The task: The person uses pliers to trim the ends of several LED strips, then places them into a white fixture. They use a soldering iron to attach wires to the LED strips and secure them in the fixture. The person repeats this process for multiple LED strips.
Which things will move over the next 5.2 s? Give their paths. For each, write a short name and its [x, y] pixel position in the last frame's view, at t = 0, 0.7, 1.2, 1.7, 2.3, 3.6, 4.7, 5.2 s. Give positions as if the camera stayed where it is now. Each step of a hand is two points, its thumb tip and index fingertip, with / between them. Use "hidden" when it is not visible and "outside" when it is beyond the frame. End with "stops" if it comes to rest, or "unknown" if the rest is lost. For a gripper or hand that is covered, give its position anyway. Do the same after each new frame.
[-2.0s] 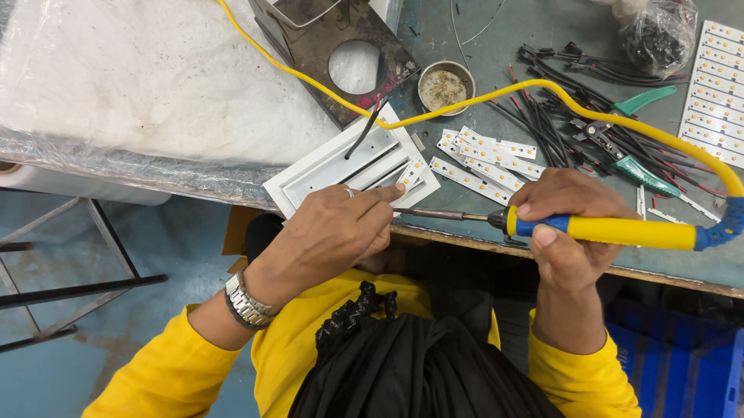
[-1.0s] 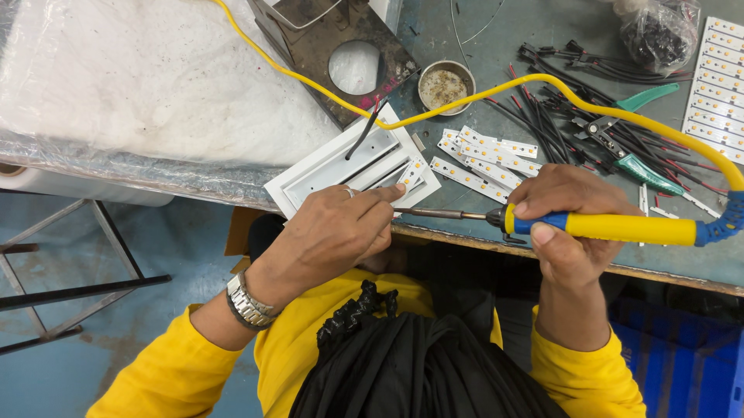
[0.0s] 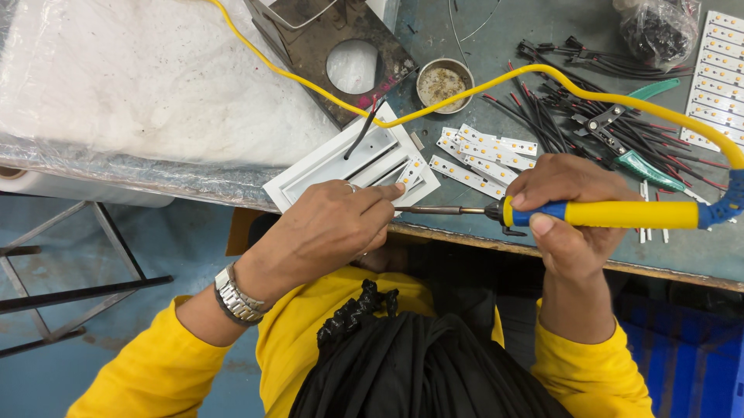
yellow and blue soldering iron: [566, 214] [570, 212] [567, 212] [585, 214] [563, 213] [624, 103] [520, 179] [527, 118]
white two-slot light fixture: [352, 174] [352, 175] [352, 175] [350, 177] [351, 177] [358, 182] [360, 193] [360, 193]
white LED strip: [402, 181] [402, 182] [402, 182] [400, 184] [401, 184] [404, 182] [433, 178] [435, 147]
left hand: [380, 226]/[370, 217] [378, 226]/[370, 218] [379, 225]/[370, 217] [377, 228]/[369, 220] [380, 229]/[370, 219] [388, 207]/[395, 188] [430, 157]/[415, 165] [414, 158]/[415, 146]
right hand: [536, 219]/[524, 201] [538, 220]/[527, 200] [538, 218]/[527, 200] [557, 222]/[544, 198] [532, 221]/[522, 203] [636, 120]/[618, 81] [429, 206]/[498, 192] [441, 157]/[513, 132]

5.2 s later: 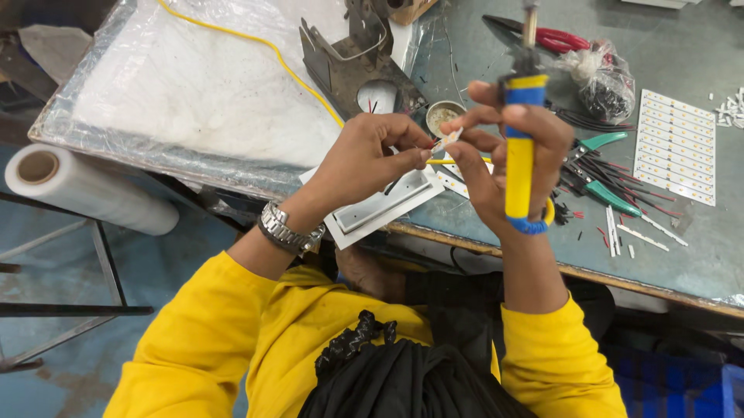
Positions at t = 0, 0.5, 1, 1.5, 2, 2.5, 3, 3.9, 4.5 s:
yellow and blue soldering iron: [523, 110] [556, 106] [521, 148] [472, 183] [464, 194] [458, 210] [463, 207] [465, 203] [496, 191]
white two-slot light fixture: [372, 192] [372, 192] [372, 192] [372, 192] [372, 192] [377, 173] [380, 172] [383, 171] [389, 172]
white LED strip: [444, 143] [451, 143] [432, 185] [401, 211] [403, 209] [404, 208] stops
black wire with red tip: hidden [436, 148] [406, 188] [379, 196] [380, 195] [379, 188] [380, 184] [377, 191] [381, 191]
left hand: [424, 157]/[424, 149] [431, 158]/[437, 145] [399, 195]/[407, 187] [382, 224]/[379, 219] [384, 220]/[380, 217] [386, 214]/[382, 210] [382, 211]/[380, 205] [390, 202]/[383, 200] [392, 201]/[386, 198]
right hand: [449, 149]/[513, 117] [469, 124]/[546, 105] [453, 176]/[520, 139] [420, 210]/[465, 177] [413, 215]/[453, 187] [414, 218]/[442, 205] [416, 219]/[450, 201] [419, 217]/[450, 198] [453, 213]/[485, 188]

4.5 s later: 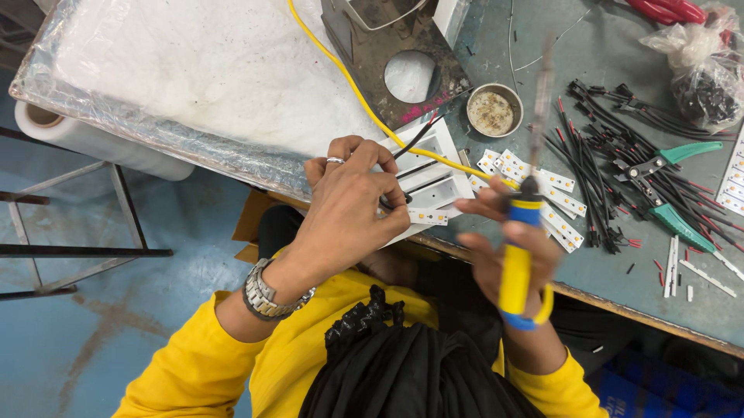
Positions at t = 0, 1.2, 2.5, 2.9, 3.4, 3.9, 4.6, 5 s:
yellow and blue soldering iron: [522, 225] [564, 288] [574, 297] [668, 234] [653, 226] [670, 159] [640, 153] [623, 138]
white two-slot light fixture: [400, 185] [401, 183] [396, 188] [394, 197] [379, 228] [378, 189] [367, 185] [368, 187]
white LED strip: [414, 216] [415, 217] [409, 220] [404, 229] [405, 298] [410, 258] stops
black wire with red tip: [417, 138] [417, 138] [417, 138] [417, 138] [417, 138] [406, 142] [418, 162] [397, 196]
black wire with red tip: [389, 203] [387, 204] [382, 207] [383, 209] [390, 244] stops
left hand: [401, 215]/[395, 210] [395, 215]/[389, 214] [390, 215]/[381, 214] [393, 215]/[386, 209] [389, 268]/[375, 170] [390, 155]/[390, 126] [427, 170]/[429, 164] [404, 202]/[404, 196]
right hand: [468, 238]/[509, 223] [562, 290]/[549, 272] [550, 290]/[582, 279] [680, 227]/[651, 189] [685, 204]/[657, 152] [689, 196]/[698, 143] [610, 190]/[622, 157] [596, 180]/[602, 138]

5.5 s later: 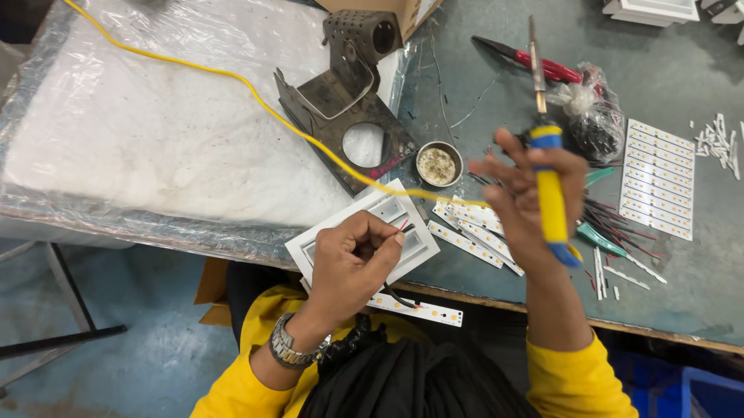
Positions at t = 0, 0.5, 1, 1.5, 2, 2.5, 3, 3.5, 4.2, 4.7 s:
yellow and blue soldering iron: [548, 160] [498, 144] [501, 105] [409, 57] [425, 65] stops
small round metal flux tin: [438, 164] [438, 164] [438, 164] [438, 164] [438, 164] [486, 207] [455, 247] [451, 256] [450, 254] [465, 233]
black wire with red tip: [386, 237] [375, 256] [388, 258] [367, 252] [359, 247] [389, 240] [396, 253] [397, 255] [399, 255] [391, 255]
left hand: [398, 239]/[394, 242] [377, 257]/[366, 264] [391, 261]/[378, 265] [377, 262]/[366, 265] [368, 263]/[361, 267] [397, 252]/[393, 254] [407, 258]/[397, 263] [413, 255]/[396, 263] [413, 252]/[396, 261] [406, 256]/[397, 259]
right hand: [489, 189]/[531, 160] [470, 166]/[494, 129] [521, 125]/[495, 99] [396, 97]/[411, 55] [435, 203]/[458, 156] [470, 235]/[514, 172] [443, 282]/[518, 222] [439, 291]/[521, 238] [440, 290]/[515, 232] [453, 265]/[543, 182]

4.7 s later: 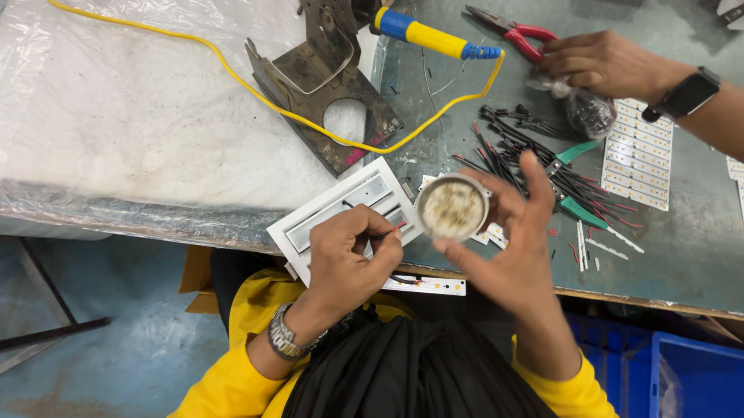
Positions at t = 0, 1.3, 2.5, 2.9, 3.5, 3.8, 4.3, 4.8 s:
white two-slot light fixture: [345, 225] [356, 231] [360, 228] [340, 238] [340, 238] [352, 235] stops
white LED strip: hidden hidden [485, 203] [471, 225] [496, 229] [461, 223] [454, 180] [472, 189]
small round metal flux tin: [451, 209] [261, 170] stops
black wire with red tip: [379, 233] [345, 229] [355, 220] [331, 229] [337, 228] [340, 225] [335, 217] [336, 224]
left hand: [394, 233]/[385, 237] [350, 256]/[346, 255] [346, 240]/[344, 240] [312, 254]/[311, 255] [325, 242]/[320, 243] [331, 234]/[325, 237] [324, 201]/[319, 210] [334, 221]/[326, 229]
right hand: [440, 241]/[526, 156] [296, 176]/[236, 113] [496, 236]/[500, 219] [480, 244]/[485, 222] [511, 253]/[512, 220] [465, 236]/[465, 203] [450, 186]/[430, 178] [484, 189]/[461, 190]

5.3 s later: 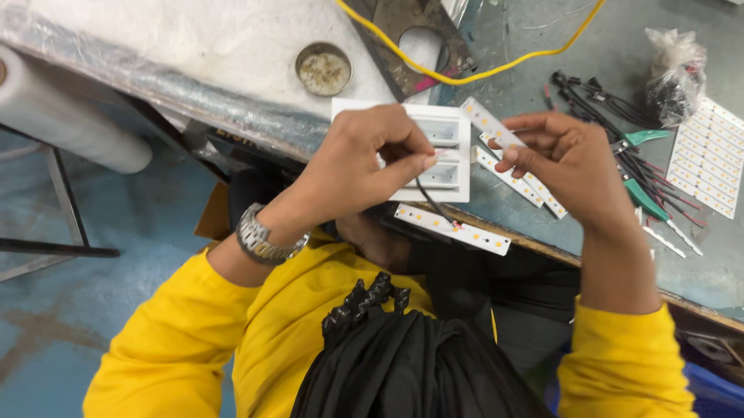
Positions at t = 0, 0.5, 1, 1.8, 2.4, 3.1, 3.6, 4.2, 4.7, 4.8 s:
yellow and blue soldering iron: outside outside outside outside outside [617, 5] [695, 49] [706, 164] [632, 196] [624, 194]
white LED strip: [498, 131] [478, 167] [426, 165] [443, 149] [451, 141] [451, 138] [453, 137] stops
black wire with red tip: [408, 131] [417, 143] [396, 131] [410, 124] [417, 125] [416, 123] [422, 123] [429, 122] stops
left hand: [425, 160]/[417, 154] [415, 167]/[411, 159] [395, 155]/[390, 151] [413, 162]/[410, 154] [429, 166]/[428, 160] [424, 170]/[422, 162] [415, 174]/[417, 159] [423, 169]/[426, 158] [421, 171]/[419, 168] [421, 172]/[420, 168]
right hand: [509, 153]/[506, 125] [497, 177]/[501, 166] [449, 166]/[450, 158] [461, 146]/[462, 132] [512, 47]/[535, 0] outside [668, 84]/[647, 91] [681, 190]/[667, 186] [628, 202]/[623, 196] [609, 205]/[611, 192]

